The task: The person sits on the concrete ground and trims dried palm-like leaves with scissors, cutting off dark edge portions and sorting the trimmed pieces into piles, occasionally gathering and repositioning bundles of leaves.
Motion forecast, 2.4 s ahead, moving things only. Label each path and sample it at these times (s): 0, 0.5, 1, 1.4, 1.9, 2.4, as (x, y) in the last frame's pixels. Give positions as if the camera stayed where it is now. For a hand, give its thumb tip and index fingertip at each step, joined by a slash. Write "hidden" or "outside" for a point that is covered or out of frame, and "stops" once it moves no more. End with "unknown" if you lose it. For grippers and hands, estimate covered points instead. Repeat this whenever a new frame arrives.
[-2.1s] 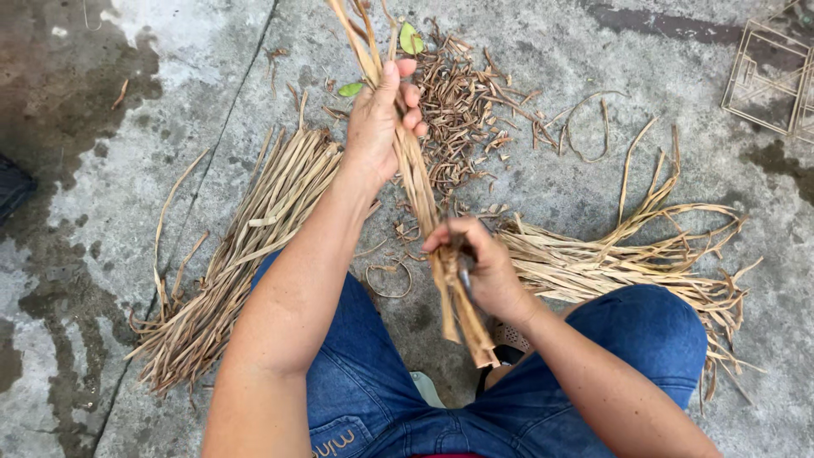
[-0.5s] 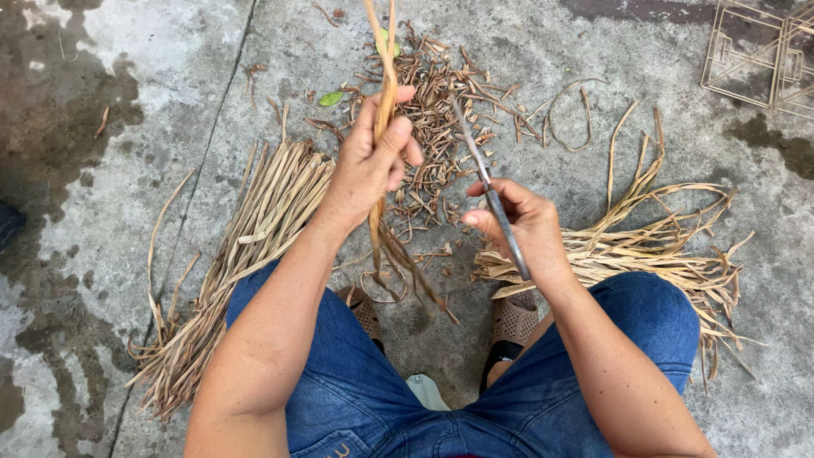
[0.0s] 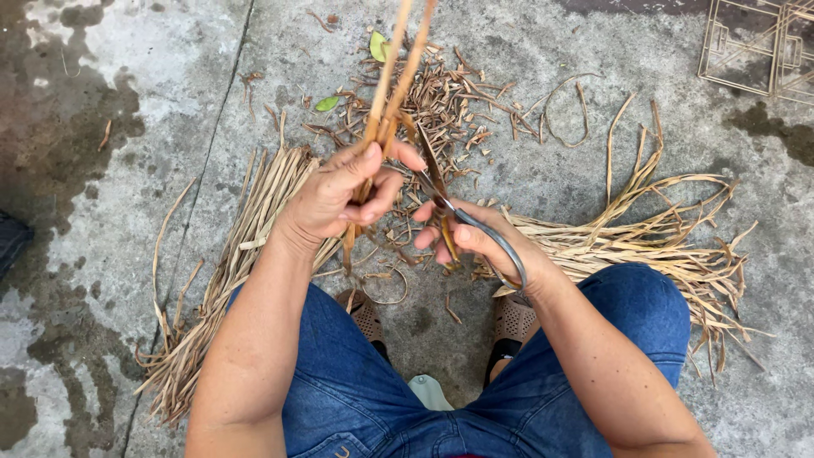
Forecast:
large metal scissors: (448, 207) (486, 186) (517, 168) (546, 157) (497, 179) (518, 163)
small bunch of dried leaf strips: (373, 153) (374, 167) (351, 159) (350, 155) (396, 177) (408, 195)
left hand: (375, 144)/(419, 163) (391, 159)/(422, 176) (372, 165)/(393, 169) (370, 157)/(387, 155) (413, 187)/(427, 185) (417, 210)/(431, 208)
right hand: (460, 231)/(422, 217) (457, 211)/(465, 173) (480, 189)/(498, 153) (509, 174)/(514, 160) (466, 206)/(479, 180) (498, 175)/(497, 155)

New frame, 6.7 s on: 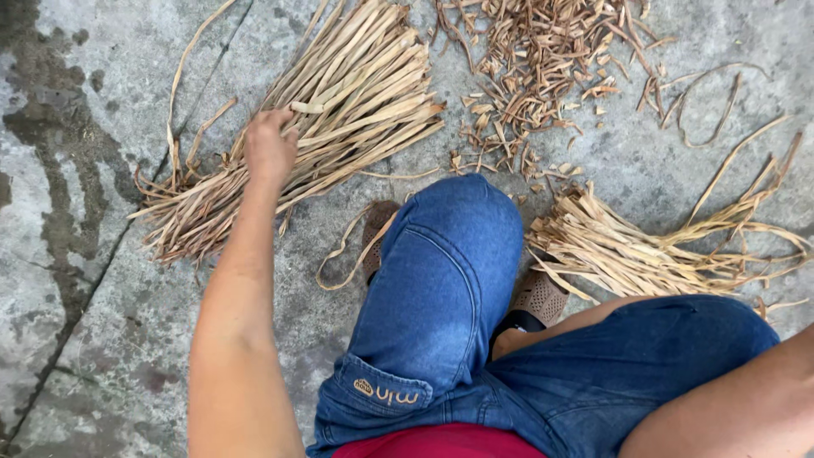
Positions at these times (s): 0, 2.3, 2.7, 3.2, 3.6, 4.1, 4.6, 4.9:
large metal scissors: hidden outside outside (765, 203) outside (811, 232) (688, 223) outside
bunch of broad dried leaf strips: hidden (358, 153) (360, 145) (392, 70) (635, 207) (674, 219) (673, 183) (644, 163)
left hand: (305, 119)/(294, 94) (380, 174)/(358, 144) (378, 147)/(375, 132) (424, 85)/(437, 76) (618, 211)/(589, 232) (583, 275)/(586, 277) (706, 174)/(702, 159) (675, 155)/(675, 141)

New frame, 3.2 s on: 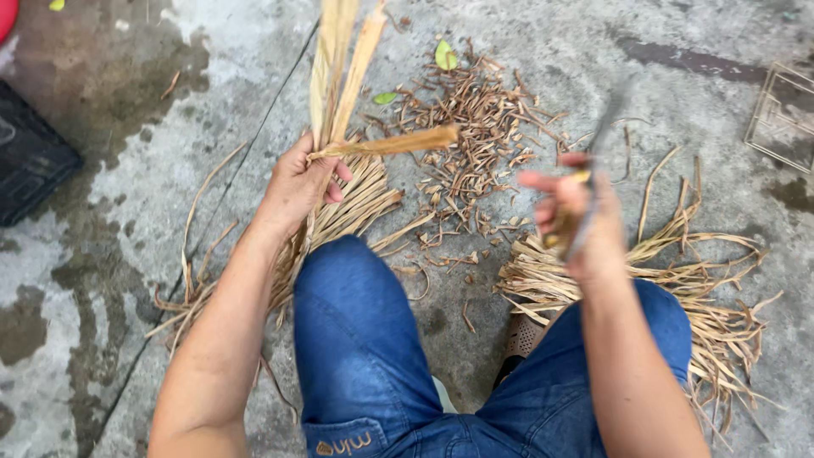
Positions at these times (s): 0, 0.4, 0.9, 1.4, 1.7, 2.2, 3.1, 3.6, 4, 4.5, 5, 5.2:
large metal scissors: (588, 178) (597, 151) (589, 177) (537, 200) (614, 158) (611, 163) (572, 183) (567, 185) (612, 181) (632, 170) stops
bunch of broad dried leaf strips: (320, 150) (490, 195) (530, 201) (514, 176) (493, 169) (513, 196) (446, 166) (451, 172) (490, 194) (498, 199) stops
left hand: (342, 155)/(353, 150) (486, 202)/(483, 227) (499, 266)/(508, 272) (527, 164)/(525, 158) (508, 159)/(513, 154) (525, 202)/(528, 160) (485, 167)/(480, 154) (489, 179)/(486, 167) (521, 196)/(525, 178) (525, 204)/(531, 201) (532, 212)/(530, 202) (535, 205)/(531, 199)
right hand: (587, 168)/(570, 163) (565, 197)/(559, 143) (525, 210)/(558, 157) (491, 208)/(516, 171) (545, 180)/(578, 153) (562, 180)/(596, 155) (539, 216)/(552, 161) (539, 209)/(543, 182) (549, 193)/(585, 164) (565, 191)/(596, 159) (552, 188)/(596, 153) (549, 192)/(594, 155)

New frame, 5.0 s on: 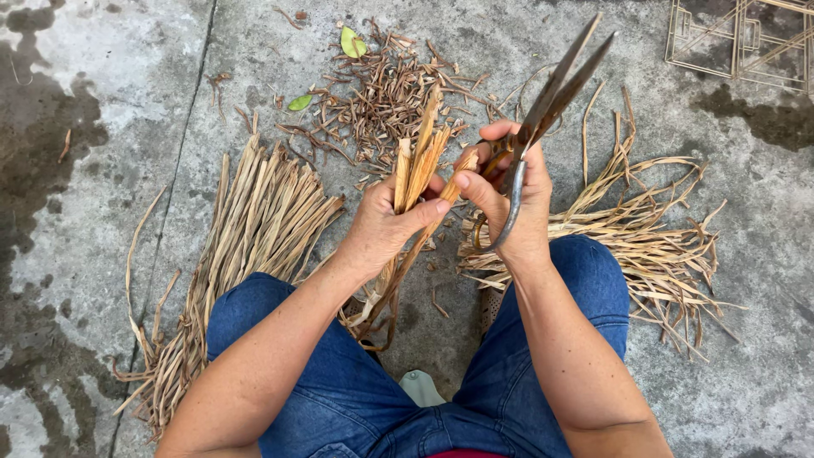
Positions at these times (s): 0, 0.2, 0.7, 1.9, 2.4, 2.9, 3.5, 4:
large metal scissors: (521, 142) (519, 144) (510, 155) (440, 191) (467, 170) (479, 166) (517, 160) (510, 159)
bunch of broad dried leaf strips: (410, 204) (410, 203) (414, 196) (390, 180) (393, 182) (410, 189) (429, 204) (413, 199)
left hand: (444, 205)/(442, 194) (445, 198)/(441, 190) (448, 188)/(436, 180) (413, 159)/(411, 153) (418, 167)/(421, 160) (430, 178)/(437, 171) (456, 205)/(447, 170) (441, 191)/(439, 182)
right hand: (452, 180)/(486, 133) (451, 184)/(485, 135) (450, 177)/(485, 136) (406, 215)/(427, 175) (425, 197)/(443, 171) (435, 188)/(458, 157) (460, 180)/(489, 149) (454, 182)/(480, 146)

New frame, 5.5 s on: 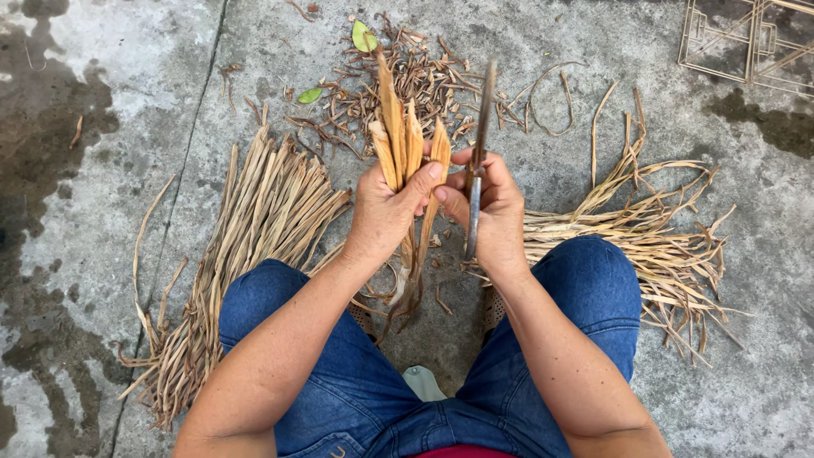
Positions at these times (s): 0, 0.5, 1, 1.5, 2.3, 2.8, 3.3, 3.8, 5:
large metal scissors: (477, 168) (515, 169) (544, 148) (515, 172) (512, 161) (455, 182) (494, 169) (543, 158) (536, 158)
bunch of broad dried leaf strips: (410, 184) (422, 185) (451, 197) (430, 195) (423, 190) (406, 179) (411, 182) (458, 206) (438, 204)
left hand: (436, 169)/(435, 155) (444, 177)/(448, 168) (467, 192)/(475, 185) (457, 190)/(438, 169) (451, 180)/(450, 174) (430, 165)/(427, 159) (434, 168)/(437, 166) (484, 216)/(473, 179) (474, 205)/(475, 194)
right hand: (437, 190)/(456, 159) (460, 184)/(494, 152) (487, 173)/(516, 142) (455, 192)/(492, 159) (461, 189)/(485, 150) (427, 211)/(438, 179) (450, 187)/(465, 169) (479, 178)/(521, 143) (473, 180)/(503, 145)

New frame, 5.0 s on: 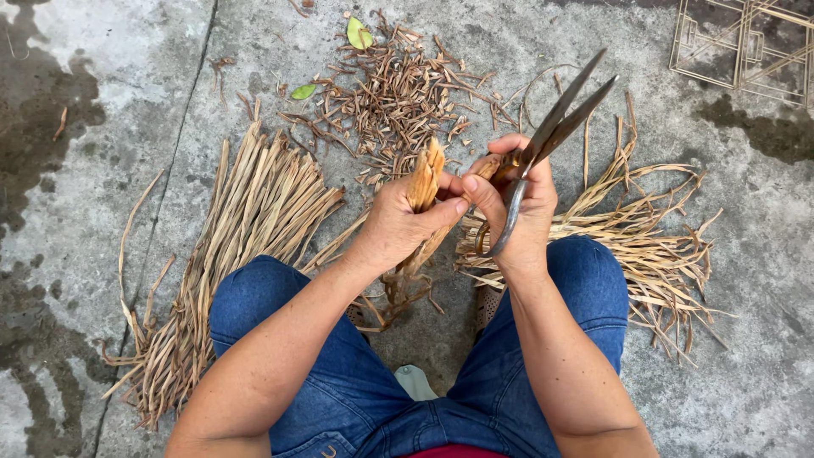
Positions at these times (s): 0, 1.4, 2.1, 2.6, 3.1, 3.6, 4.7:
large metal scissors: (525, 159) (474, 169) (493, 154) (658, 159) (598, 192) (422, 303) (460, 184)
bunch of broad dried leaf strips: (427, 204) (397, 179) (455, 171) (549, 159) (488, 181) (327, 161) (370, 129)
left hand: (464, 205)/(465, 195) (418, 154)/(422, 144) (468, 184)/(464, 136) (456, 206)/(445, 194) (424, 133)/(458, 148) (288, 47)/(308, 55) (370, 112)/(410, 120)
right hand: (463, 180)/(493, 146) (430, 198)/(449, 171) (450, 181)/(477, 147) (609, 134)/(643, 116) (489, 194)/(533, 173) (405, 301)/(402, 274) (445, 227)/(469, 172)

